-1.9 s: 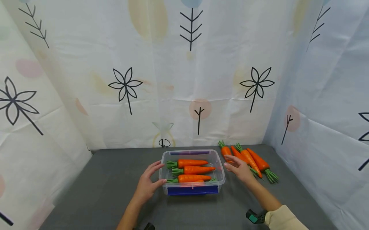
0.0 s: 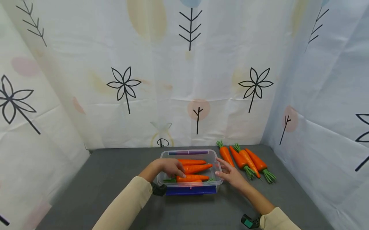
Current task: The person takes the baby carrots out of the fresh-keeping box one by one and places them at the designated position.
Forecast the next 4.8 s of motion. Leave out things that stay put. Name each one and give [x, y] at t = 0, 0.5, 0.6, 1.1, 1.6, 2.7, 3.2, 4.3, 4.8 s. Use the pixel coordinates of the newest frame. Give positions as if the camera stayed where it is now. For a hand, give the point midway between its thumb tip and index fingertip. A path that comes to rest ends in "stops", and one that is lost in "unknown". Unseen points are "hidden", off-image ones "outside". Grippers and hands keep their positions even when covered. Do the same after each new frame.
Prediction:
orange carrot with green top: [189, 178] [190, 179] [190, 179] [190, 177] [190, 171] [165, 146] [153, 148] [147, 163] [146, 163]
left hand: [184, 177] [185, 182] [187, 182] [186, 180] [185, 174] [161, 150] [148, 153] [142, 167] [141, 166]

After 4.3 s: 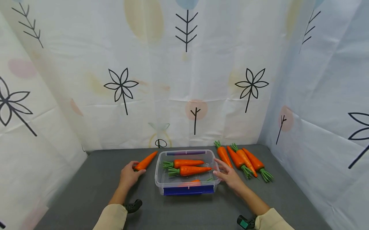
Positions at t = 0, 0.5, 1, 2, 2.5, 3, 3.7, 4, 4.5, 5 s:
orange carrot with green top: [191, 171] [191, 171] [191, 171] [191, 171] [191, 171] [192, 170] [192, 169] [195, 172] [194, 170] [187, 158]
left hand: [139, 168] [139, 167] [142, 160] [173, 156] [184, 166] [185, 170] [188, 174] [190, 177] [189, 173] [183, 162]

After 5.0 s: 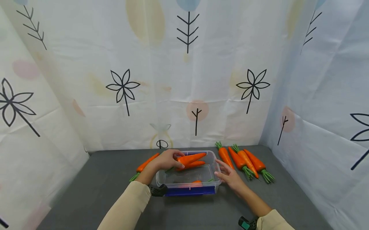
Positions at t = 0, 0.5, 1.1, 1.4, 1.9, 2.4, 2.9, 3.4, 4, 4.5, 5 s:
orange carrot with green top: [188, 159] [174, 149] [152, 148] [144, 150] [139, 157] [136, 162] stops
left hand: [184, 163] [170, 152] [148, 152] [141, 155] [134, 162] [131, 167] [130, 167] [130, 163] [145, 151] [165, 150] [178, 158]

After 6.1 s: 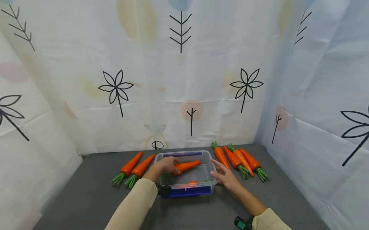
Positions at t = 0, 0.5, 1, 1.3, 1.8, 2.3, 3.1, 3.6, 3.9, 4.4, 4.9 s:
orange carrot with green top: [184, 167] [184, 169] [184, 164] [180, 159] [161, 148] [143, 151] [121, 156] [117, 165] stops
left hand: [179, 169] [180, 172] [182, 167] [178, 161] [158, 152] [140, 154] [116, 160] [112, 169] [112, 169] [110, 168] [117, 159]

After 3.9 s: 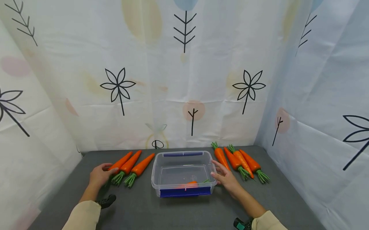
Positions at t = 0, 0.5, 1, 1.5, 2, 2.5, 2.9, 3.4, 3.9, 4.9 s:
orange carrot with green top: [190, 184] [190, 184] [190, 184] [190, 184] [190, 184] [190, 184] [190, 184] [190, 184] [193, 183] [179, 158]
left hand: [112, 168] [110, 167] [118, 158] [137, 149] [163, 152] [183, 164] [189, 174] [192, 183] [194, 183] [182, 159]

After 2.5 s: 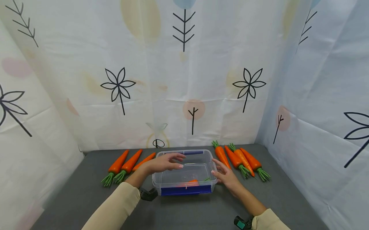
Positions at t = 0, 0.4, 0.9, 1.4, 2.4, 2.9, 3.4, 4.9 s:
orange carrot with green top: [190, 183] [190, 183] [190, 183] [193, 182] [180, 157] [165, 151] [148, 149] [107, 161]
left hand: [183, 163] [190, 173] [193, 181] [195, 182] [182, 158] [167, 150] [148, 149] [102, 164]

